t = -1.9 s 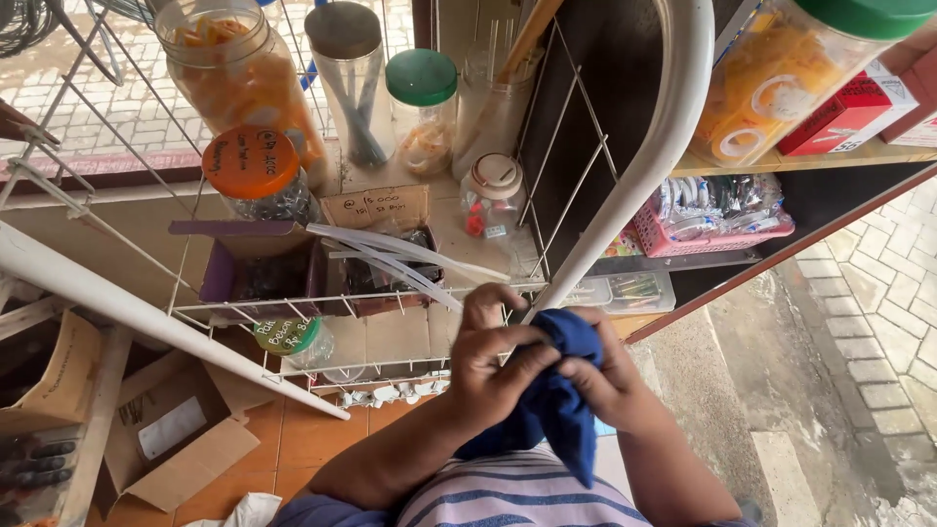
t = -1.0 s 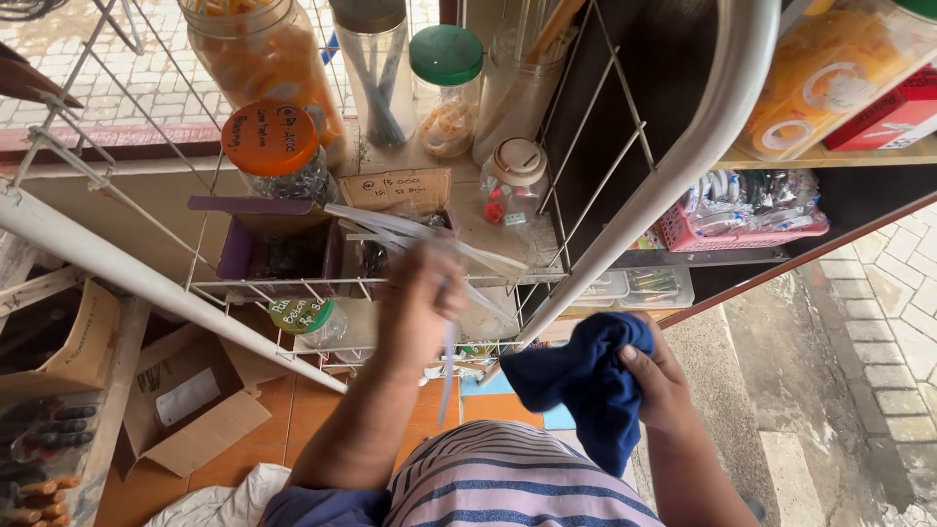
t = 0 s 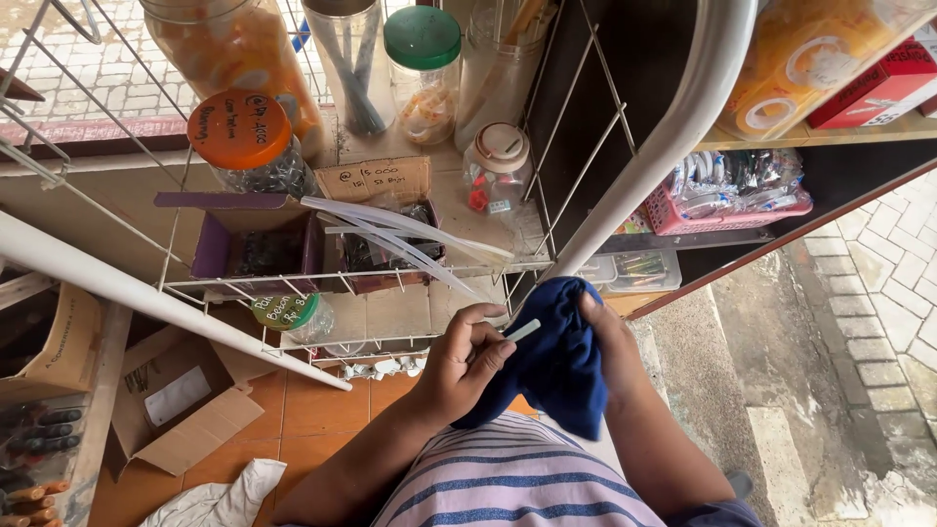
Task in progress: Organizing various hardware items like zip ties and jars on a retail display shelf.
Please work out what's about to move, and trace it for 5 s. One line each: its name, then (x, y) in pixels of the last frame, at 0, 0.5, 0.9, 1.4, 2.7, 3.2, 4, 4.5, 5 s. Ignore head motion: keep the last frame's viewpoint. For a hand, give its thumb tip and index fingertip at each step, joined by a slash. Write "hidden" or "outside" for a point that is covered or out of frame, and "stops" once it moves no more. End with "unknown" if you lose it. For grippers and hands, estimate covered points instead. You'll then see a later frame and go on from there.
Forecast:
dark blue cloth: (559, 359) (507, 389) (533, 395) (548, 381) (567, 365) (555, 354) (564, 357) (560, 323) (616, 319)
translucent glue stick: (505, 341) (506, 329) (407, 297) (382, 228) hidden hidden hidden hidden hidden
left hand: (509, 345)/(506, 314) (509, 333)/(509, 318) (355, 265)/(317, 237) (334, 193)/(279, 181) (521, 56)/(509, 47) (520, 39)/(509, 45) outside unknown
right hand: (572, 312)/(554, 294) (489, 362)/(488, 325) (527, 372)/(527, 364) (555, 349)/(554, 344) (600, 345)/(605, 312) (577, 332)/(582, 308) (595, 334)/(602, 308) (595, 303)/(602, 264) (682, 295)/(695, 257)

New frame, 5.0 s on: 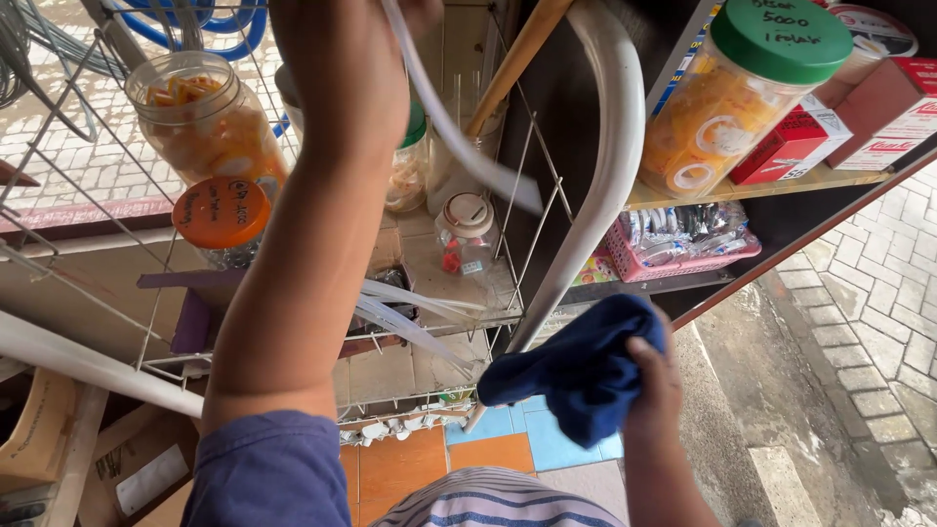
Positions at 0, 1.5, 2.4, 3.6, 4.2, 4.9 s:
dark blue cloth: (583, 369) (509, 417) (526, 444) (532, 402) (512, 440) (547, 445)
translucent glue stick: (442, 120) (491, 353) (482, 348) (494, 387) (497, 386) (513, 411)
left hand: outside (479, 334)/(480, 328) (469, 343)/(484, 337) (486, 394)/(490, 388) (501, 406)/(495, 398) (506, 425)/(507, 418)
right hand: (640, 341)/(649, 305) (507, 382)/(516, 356) (529, 396)/(534, 385) (536, 347)/(527, 344) (513, 384)/(503, 381) (567, 367)/(560, 379)

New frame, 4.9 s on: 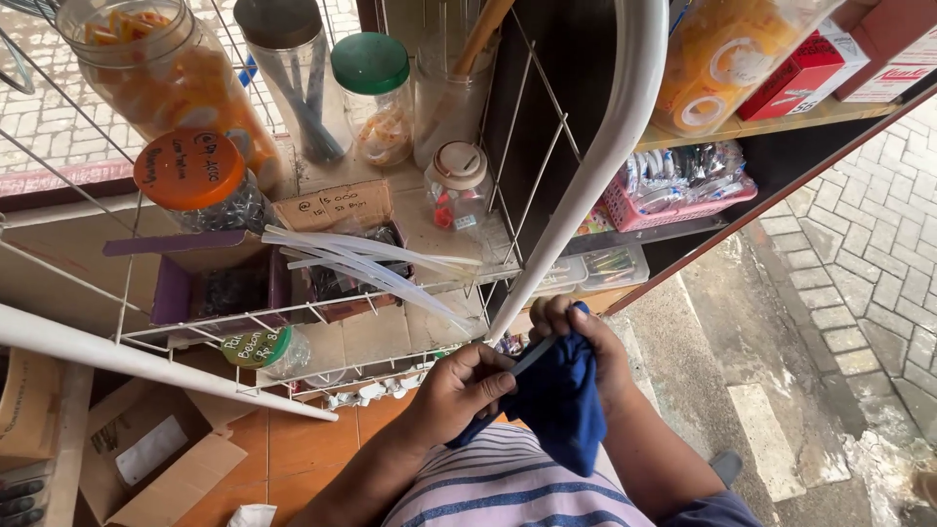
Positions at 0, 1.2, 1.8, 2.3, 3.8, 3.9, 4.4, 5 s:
dark blue cloth: (556, 398) (480, 387) (497, 352) (475, 336) (555, 367) (555, 368) (557, 370) (587, 370)
translucent glue stick: (520, 366) (423, 345) (388, 270) (385, 257) hidden hidden hidden hidden
left hand: (512, 381)/(512, 373) (410, 341)/(407, 322) (347, 265)/(270, 235) (329, 265)/(261, 237) (382, 270)/(375, 243) (383, 277)/(374, 247) (388, 265)/(377, 229) (446, 14)/(442, 4)
right hand: (575, 319)/(567, 332) (481, 388)/(473, 364) (505, 307)/(505, 284) (477, 290)/(479, 273) (567, 320)/(566, 303) (568, 322)/(565, 305) (571, 325)/(569, 309) (617, 377)/(619, 319)

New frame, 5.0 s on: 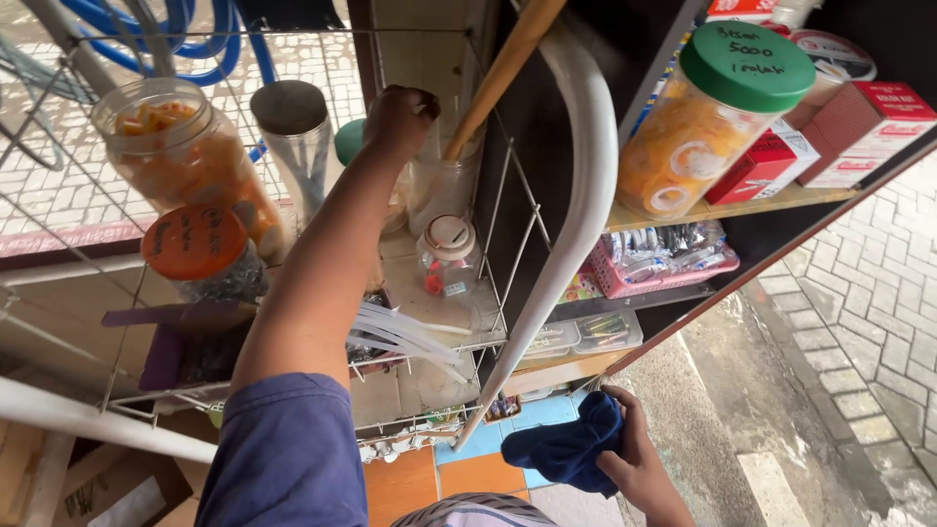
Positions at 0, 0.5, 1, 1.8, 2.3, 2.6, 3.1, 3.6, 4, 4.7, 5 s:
dark blue cloth: (571, 445) (574, 399) (558, 381) (514, 423) (524, 473) (536, 470) (507, 441) (485, 429) (493, 438) (493, 440) (497, 449)
translucent glue stick: hidden (401, 123) (531, 331) (480, 372) (422, 372) (451, 347) (379, 344) (455, 401) (449, 441) (441, 437) (423, 427)
left hand: (436, 107)/(434, 98) (376, 67)/(383, 55) (541, 353)/(542, 335) (446, 337)/(450, 336) (337, 328)/(330, 322) (443, 366)/(453, 332) (386, 347)/(387, 338) (435, 425)/(444, 420) (446, 464)/(458, 448) (422, 458)/(425, 441) (421, 429)/(425, 419)
right hand: (601, 454)/(602, 391) (616, 391)/(613, 363) (568, 376)/(552, 346) (510, 416)/(517, 406) (530, 445)/(529, 448) (546, 435)/(529, 436) (511, 435)/(522, 421) (515, 402)/(504, 380) (517, 409)/(504, 399) (504, 409)/(502, 414) (506, 388)/(489, 402)

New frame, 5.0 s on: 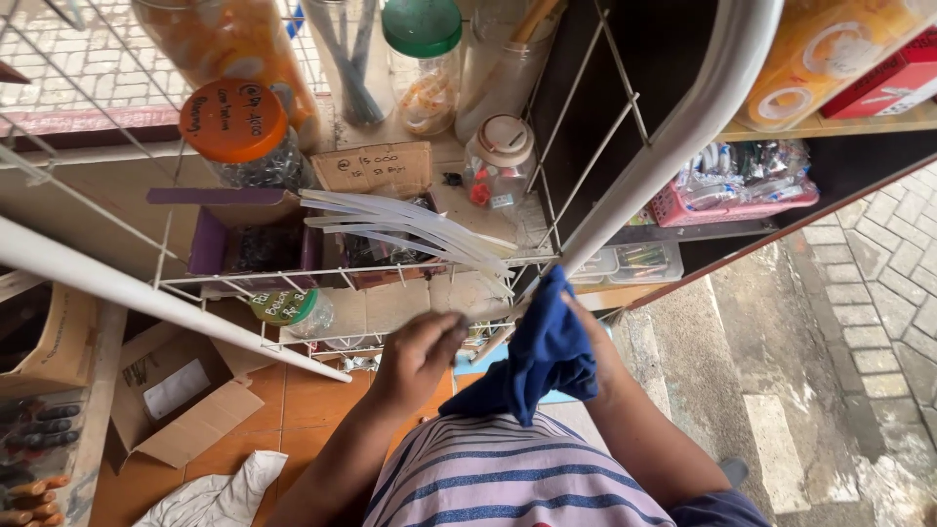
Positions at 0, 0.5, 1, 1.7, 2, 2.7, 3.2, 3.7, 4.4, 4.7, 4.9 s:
dark blue cloth: (539, 356) (503, 338) (484, 368) (515, 317) (502, 323) (567, 355) (576, 360) (560, 333) (526, 314) (518, 358) (518, 363)
translucent glue stick: (468, 328) (407, 258) (333, 246) (389, 216) (385, 214) hidden hidden hidden hidden hidden hidden
translucent glue stick: hidden hidden hidden hidden hidden hidden hidden outside (504, 262) (489, 294) (482, 301)
left hand: (466, 329)/(470, 320) (415, 269)/(427, 259) (317, 241)/(323, 230) (372, 206)/(370, 207) (333, 214)/(320, 220) (485, 50)/(486, 33) outside outside (544, 318)/(536, 304) (510, 324)/(495, 318) (486, 319)/(477, 312)
right hand: (553, 299)/(533, 311) (512, 321)/(507, 306) (479, 360)/(481, 348) (484, 299)/(494, 219) (463, 289)/(467, 216) (574, 330)/(553, 288) (584, 332)/(564, 306) (602, 300)/(582, 265) (533, 341)/(532, 299) (507, 343)/(502, 311) (505, 344)/(489, 320)

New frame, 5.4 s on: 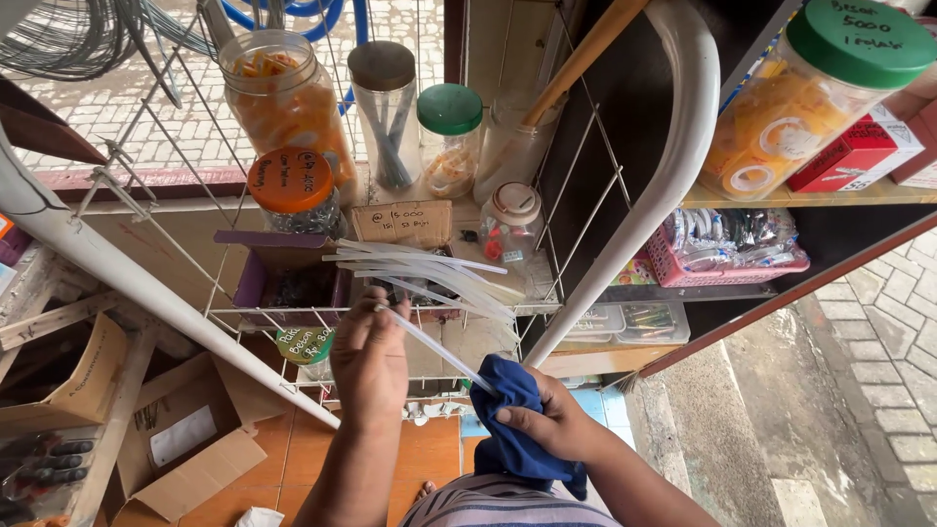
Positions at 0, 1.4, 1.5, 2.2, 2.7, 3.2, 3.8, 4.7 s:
dark blue cloth: (518, 425) (527, 412) (540, 419) (532, 383) (552, 371) (588, 367) (524, 381) (544, 360)
translucent glue stick: (442, 351) (401, 311) (386, 303) (501, 394) (498, 392) (500, 391) (451, 338) (435, 285)
left hand: (385, 320)/(380, 310) (395, 319)/(412, 314) (392, 315)/(413, 319) (490, 410)/(488, 414) (479, 416)/(477, 425) (477, 411)/(478, 420) (453, 370)/(461, 360) (430, 288)/(422, 282)
right hand: (501, 412)/(496, 394) (515, 407)/(507, 389) (535, 401)/(526, 383) (535, 356)/(535, 353) (546, 362)/(559, 345) (627, 341)/(610, 325) (523, 364)/(528, 340) (520, 335)/(548, 317)

